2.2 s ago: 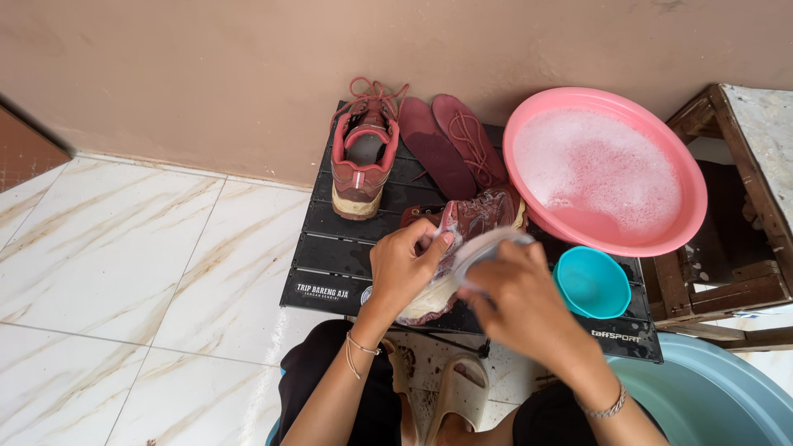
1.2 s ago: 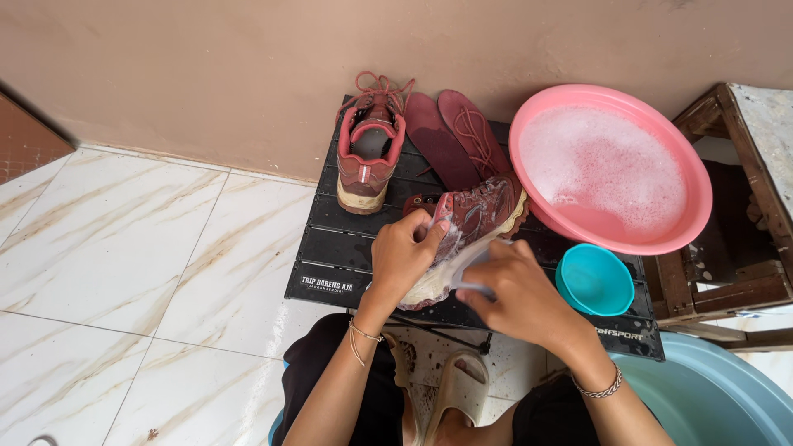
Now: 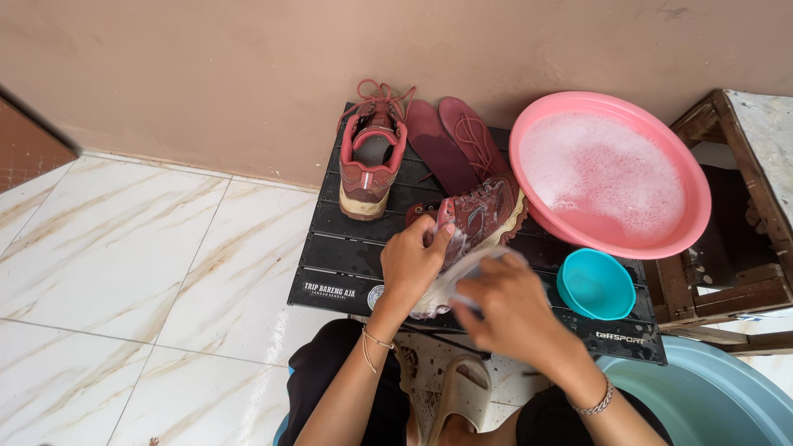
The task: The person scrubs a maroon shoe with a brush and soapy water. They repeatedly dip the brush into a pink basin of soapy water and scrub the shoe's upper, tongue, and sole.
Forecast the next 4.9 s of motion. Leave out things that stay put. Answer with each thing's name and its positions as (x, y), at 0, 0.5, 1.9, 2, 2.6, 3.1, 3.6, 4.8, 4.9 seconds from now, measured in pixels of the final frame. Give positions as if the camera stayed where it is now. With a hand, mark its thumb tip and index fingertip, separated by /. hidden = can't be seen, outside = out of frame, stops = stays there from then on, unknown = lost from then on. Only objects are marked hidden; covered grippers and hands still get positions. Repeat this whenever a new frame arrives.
maroon sneaker: (457, 240) (459, 241) (458, 245) (461, 243) (457, 252) (459, 253) (464, 258) (464, 265) (463, 265)
pale scrub brush: (472, 274) (480, 282) (479, 257) (481, 252) (488, 254) (479, 266) (500, 241) (501, 255) (498, 260)
left hand: (451, 228)/(439, 243) (452, 227)/(440, 245) (450, 231)/(456, 238) (448, 230)/(455, 237) (448, 224)/(447, 267) (451, 239)/(431, 277) (461, 240)/(438, 276) (462, 277)/(446, 282) (458, 275)/(450, 279)
right hand: (454, 304)/(462, 305) (464, 314)/(468, 312) (467, 267)/(481, 269) (462, 258)/(473, 262) (472, 259)/(484, 263) (464, 275)/(472, 277) (483, 244)/(494, 249) (491, 266)/(501, 265) (486, 269)/(497, 270)

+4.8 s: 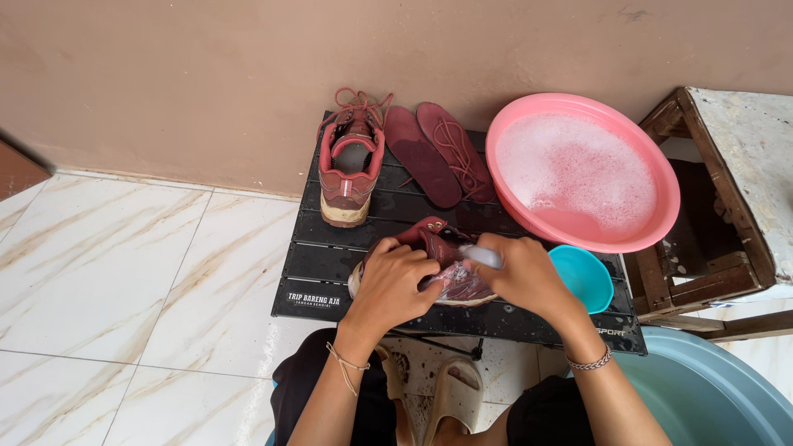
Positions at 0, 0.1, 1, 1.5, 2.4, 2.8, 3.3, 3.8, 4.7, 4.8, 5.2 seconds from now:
maroon sneaker: (444, 268) (443, 267) (443, 251) (443, 252) (443, 249) (441, 245) (439, 244) (449, 247) (441, 246) stops
pale scrub brush: (480, 256) (477, 261) (470, 260) (477, 253) (444, 289) (444, 285) (474, 260) (451, 287) (556, 212) (554, 210) (459, 255)
left hand: (442, 280)/(427, 285) (439, 278)/(431, 282) (440, 234)/(427, 245) (438, 232)/(425, 245) (426, 223)/(418, 233) (432, 232)/(419, 233) (432, 237)/(409, 254) (437, 241)/(416, 263) (430, 233)/(413, 250) stops
right hand: (470, 267)/(480, 266) (466, 270)/(476, 271) (460, 269)/(468, 268) (470, 260)/(478, 255) (434, 297)/(440, 295) (440, 289)/(437, 286) (466, 269)/(475, 261) (440, 297)/(442, 295) (545, 221)/(554, 216) (539, 216)/(546, 211) (448, 288)/(445, 288)

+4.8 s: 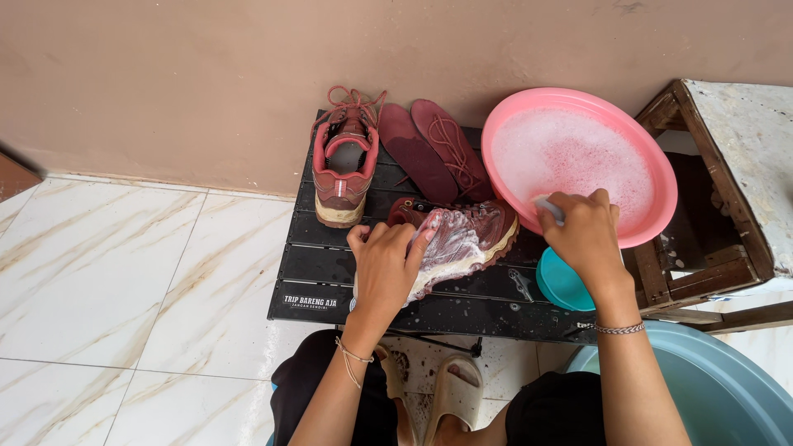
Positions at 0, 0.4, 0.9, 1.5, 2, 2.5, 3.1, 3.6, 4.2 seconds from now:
maroon sneaker: (439, 245) (439, 246) (440, 248) (440, 251) (441, 253) (442, 256) (445, 255) (442, 265) (436, 262)
pale scrub brush: (553, 209) (457, 257) (490, 242) (476, 264) (477, 240) (482, 252) (486, 249) (495, 244) (479, 246)
left hand: (432, 235)/(414, 252) (427, 232)/(411, 256) (429, 234)/(415, 262) (430, 242)/(413, 261) (438, 248)/(435, 253) (439, 247)/(437, 249) (437, 247)/(433, 251) (433, 248)/(424, 258) (433, 247)/(426, 250)
right hand: (537, 215)/(545, 210) (447, 290)/(444, 290) (477, 257)/(481, 259) (460, 279)/(464, 275) (465, 248)/(472, 240) (470, 249)/(473, 244) (470, 252)/(473, 250) (486, 252)/(492, 242) (473, 263)/(478, 266)

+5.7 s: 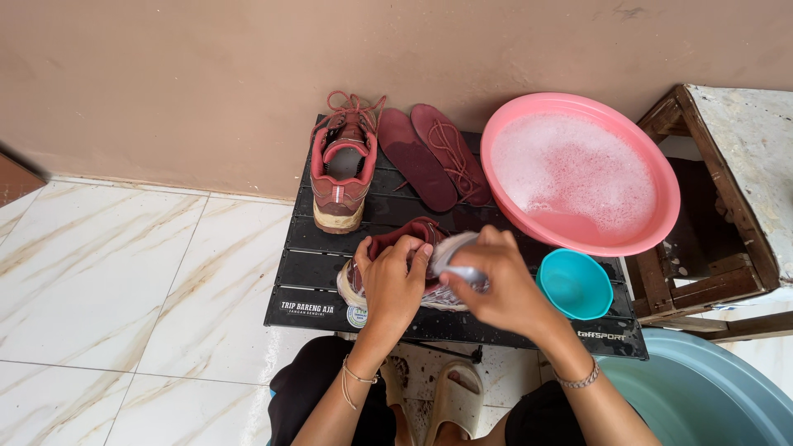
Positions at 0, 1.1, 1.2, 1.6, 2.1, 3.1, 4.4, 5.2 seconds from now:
pale scrub brush: (457, 261) (461, 262) (466, 262) (474, 256) (473, 251) stops
left hand: (428, 247)/(425, 254) (430, 249)/(423, 250) (431, 250)/(425, 249) (433, 257)/(431, 250) (438, 261)/(429, 248) (436, 270)/(434, 244) (448, 267)/(443, 240) (440, 269)/(440, 250)
right hand: (442, 279)/(450, 288) (451, 281)/(459, 287) (457, 274)/(461, 282) (462, 257)/(468, 262) (464, 254)/(469, 262) (456, 250)/(472, 265) (464, 243)/(468, 258) (466, 244)/(474, 259)

